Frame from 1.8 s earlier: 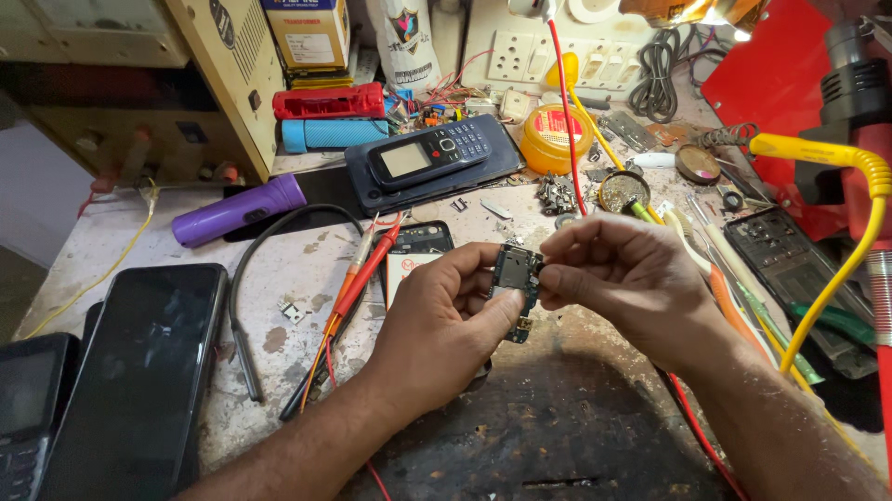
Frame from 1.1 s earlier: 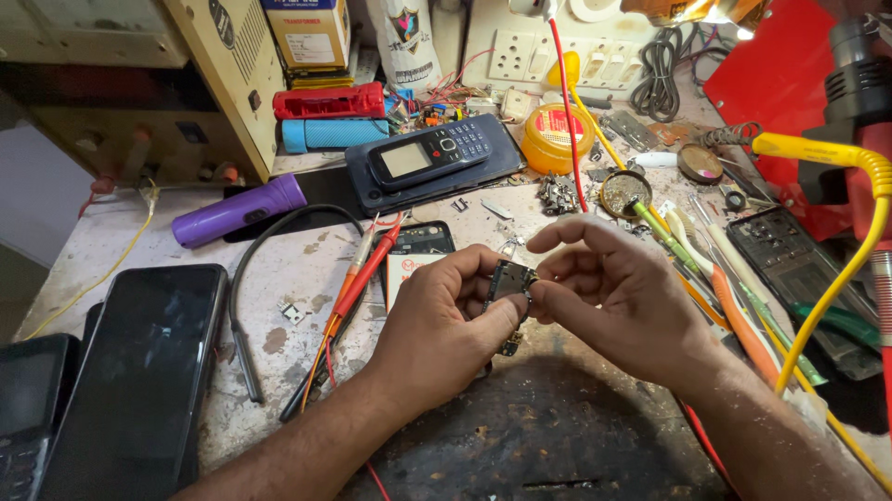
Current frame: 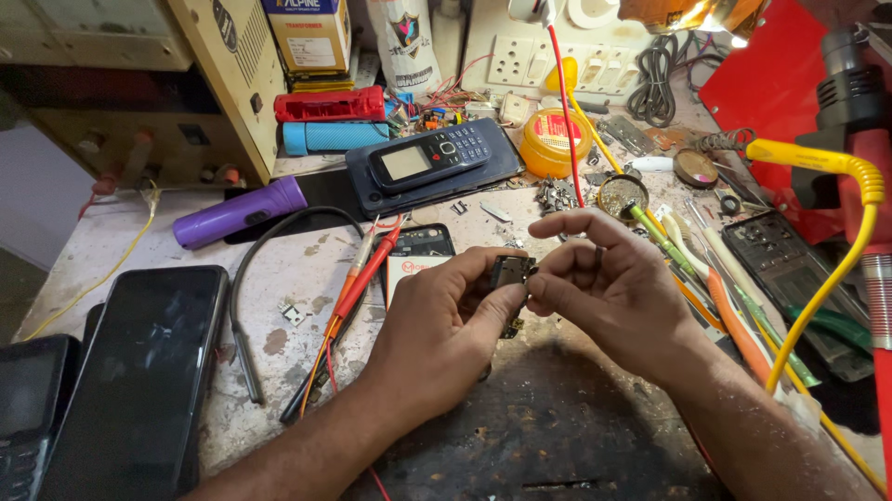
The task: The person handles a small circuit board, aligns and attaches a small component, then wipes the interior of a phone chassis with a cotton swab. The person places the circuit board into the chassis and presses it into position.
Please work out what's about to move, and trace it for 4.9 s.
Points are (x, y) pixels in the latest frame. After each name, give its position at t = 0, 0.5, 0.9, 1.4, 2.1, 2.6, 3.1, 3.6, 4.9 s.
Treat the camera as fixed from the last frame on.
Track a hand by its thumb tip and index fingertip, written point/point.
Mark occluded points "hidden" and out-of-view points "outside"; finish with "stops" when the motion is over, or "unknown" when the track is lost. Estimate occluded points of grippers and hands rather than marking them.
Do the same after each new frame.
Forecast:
small circuit board: (511, 288) (512, 287) (510, 284) (509, 280) (520, 275) (500, 261) (499, 269) (499, 255) (583, 363)
left hand: (517, 291)/(523, 269) (513, 303)/(516, 247) (509, 293)/(509, 243) (505, 287)/(511, 239) (520, 295)/(498, 276) (503, 257)/(486, 244) (503, 264)/(485, 247) (494, 257)/(481, 233) (517, 306)/(508, 300)
right hand: (537, 283)/(535, 236) (541, 288)/(536, 226) (538, 285)/(525, 222) (544, 271)/(542, 208) (543, 289)/(559, 205) (540, 273)/(528, 228) (534, 286)/(522, 232) (548, 268)/(531, 241) (587, 415)/(590, 382)

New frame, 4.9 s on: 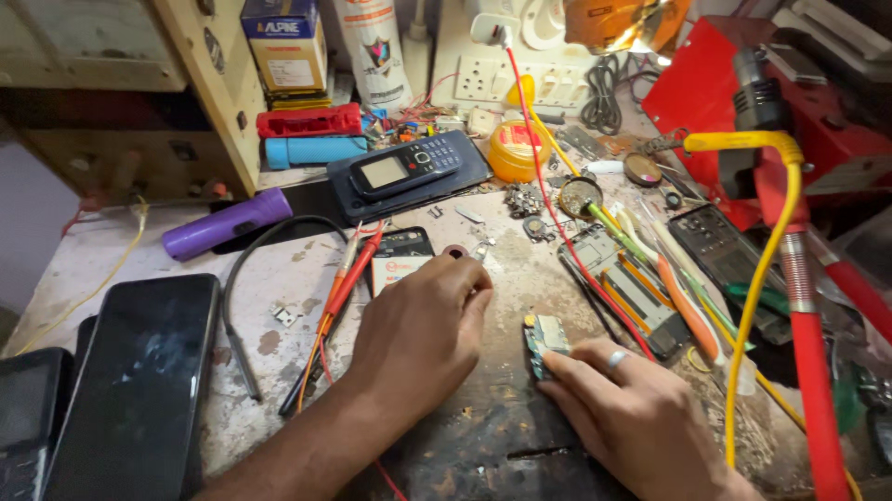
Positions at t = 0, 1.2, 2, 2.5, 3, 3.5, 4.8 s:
phone chassis with orange flex cables: (627, 292) (635, 291) (580, 284) (491, 325) (483, 323) (475, 320) (478, 327)
white and orange toothbrush: (675, 289) (675, 289) (675, 289) (660, 296) (649, 300) (624, 352) (559, 279)
left hand: (488, 299)/(480, 294) (455, 258)/(443, 230) (565, 317)/(518, 214) (518, 307)/(519, 292) (510, 317)/(510, 308) (505, 313)/(503, 305) (504, 311)/(514, 296)
right hand: (553, 392)/(554, 363) (652, 358)/(672, 297) (626, 296)/(626, 282) (619, 328)/(613, 311) (658, 310)/(666, 290) (585, 375)/(595, 327) (541, 306)/(548, 273)

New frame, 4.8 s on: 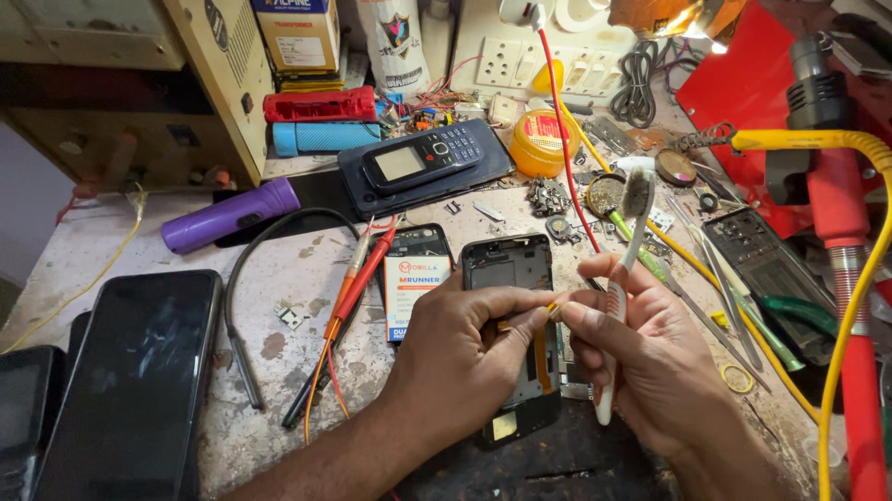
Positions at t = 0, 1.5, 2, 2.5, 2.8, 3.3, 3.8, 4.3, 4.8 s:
phone chassis with orange flex cables: (511, 338) (508, 335) (507, 338) (514, 340) (509, 340) (540, 338) (559, 328) (565, 326) (567, 329)
white and orange toothbrush: (616, 292) (664, 336) (634, 333) (637, 336) (655, 339) (610, 332) (641, 308) (682, 321) (620, 370)
left hand: (537, 318)/(547, 301) (527, 316)/(537, 299) (531, 320)/(540, 301) (530, 325)/(541, 307) (530, 324)/(539, 305) (541, 340)/(532, 282) (566, 350)/(556, 299) (537, 329)/(543, 323) (551, 335)/(549, 326)
right hand: (576, 311)/(583, 274) (650, 343)/(640, 323) (610, 337)/(607, 325) (607, 341)/(600, 325) (632, 344)/(629, 327) (576, 351)/(577, 289) (601, 324)/(605, 295) (610, 331)/(620, 314) (590, 357)/(584, 329)

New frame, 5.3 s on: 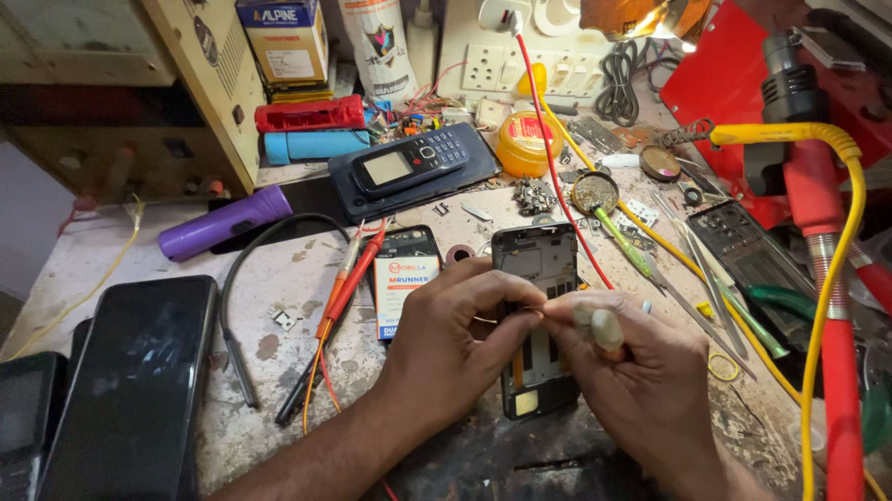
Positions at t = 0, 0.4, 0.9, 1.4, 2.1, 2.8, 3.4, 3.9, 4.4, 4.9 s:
phone chassis with orange flex cables: (537, 321) (535, 318) (532, 320) (531, 320) (537, 315) (531, 323) (535, 337) (537, 340) (532, 355) (531, 369)
white and orange toothbrush: (608, 340) (640, 336) (604, 350) (604, 346) (601, 345) (653, 295) (658, 308) (615, 275) (575, 267) (567, 255)
left hand: (532, 317)/(536, 304) (517, 323)/(520, 320) (514, 329)/(520, 322) (510, 328)/(524, 318) (516, 325)/(522, 315) (529, 315)/(490, 236) (535, 326)/(501, 238) (535, 327)/(507, 237) (536, 331)/(516, 245) (537, 340)/(526, 304)
right hand: (560, 325)/(557, 310) (612, 345)/(635, 324) (583, 355)/(600, 346) (590, 355)/(609, 351) (573, 350)/(592, 346) (648, 303)/(648, 282) (642, 318)/(642, 301) (577, 285)/(575, 261) (554, 274)/(540, 253) (536, 269)/(546, 255)

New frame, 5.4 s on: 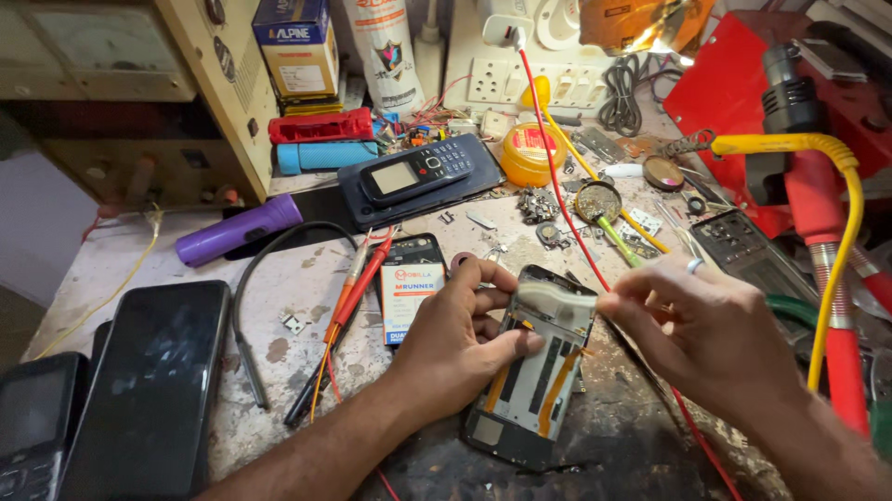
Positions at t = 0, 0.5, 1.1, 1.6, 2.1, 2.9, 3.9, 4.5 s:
phone chassis with orange flex cables: (534, 367) (534, 369) (535, 368) (532, 369) (531, 373) (513, 388) stops
white and orange toothbrush: (623, 306) (628, 304) (645, 292) (652, 331) (617, 277) (575, 270) (601, 307) (619, 289)
left hand: (538, 341)/(510, 291) (541, 343)/(513, 290) (537, 338)/(510, 291) (538, 336)/(508, 291) (542, 350)/(527, 255) (517, 293)/(515, 292) (510, 291)/(515, 292) (513, 292)/(511, 286)
right hand: (611, 309)/(627, 301) (606, 309)/(629, 300) (629, 282)/(648, 278) (640, 325)/(652, 316) (579, 295)/(572, 277) (539, 281)/(538, 287) (593, 312)/(596, 303) (572, 295)/(572, 287)

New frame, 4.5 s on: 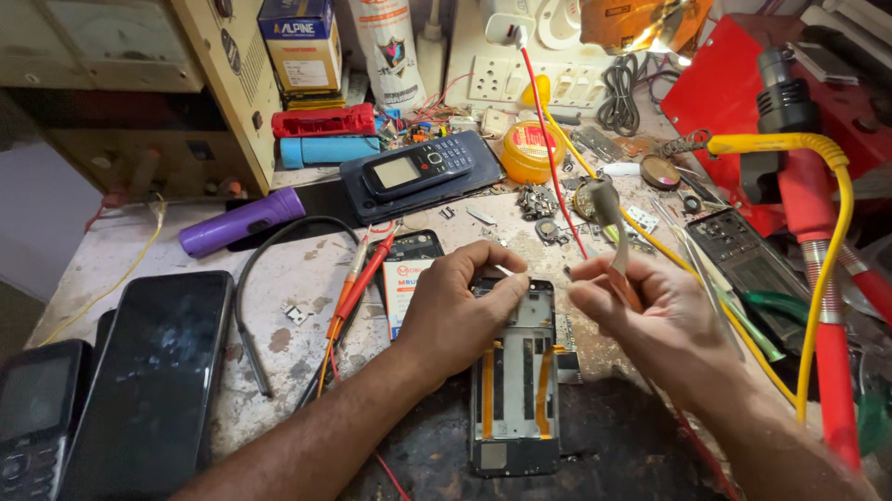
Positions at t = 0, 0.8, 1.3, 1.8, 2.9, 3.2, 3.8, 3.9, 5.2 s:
small circuit board: (567, 351) (567, 351) (567, 351) (567, 351) (567, 351) (567, 351) (567, 351) (567, 351) (619, 290)
phone chassis with orange flex cables: (516, 374) (519, 392) (515, 389) (522, 390) (525, 389) (521, 383) (524, 383) (524, 384) (524, 353)
white and orange toothbrush: (623, 281) (595, 289) (597, 286) (589, 378) (581, 361) (585, 366) (585, 346) (668, 314) (700, 377)
left hand: (519, 282)/(517, 277) (531, 309)/(534, 288) (529, 306)/(532, 289) (524, 302)/(527, 282) (523, 300)/(522, 279) (523, 297)/(519, 279) (524, 300)/(521, 278) (526, 298)/(523, 278) (501, 302)/(487, 232)
right hand: (576, 286)/(576, 279) (553, 306)/(555, 289) (592, 299)/(574, 268) (597, 391)/(589, 349) (583, 383)/(574, 336) (600, 396)/(591, 353) (594, 360)/(592, 313) (649, 337)/(656, 295) (633, 304)/(630, 260)

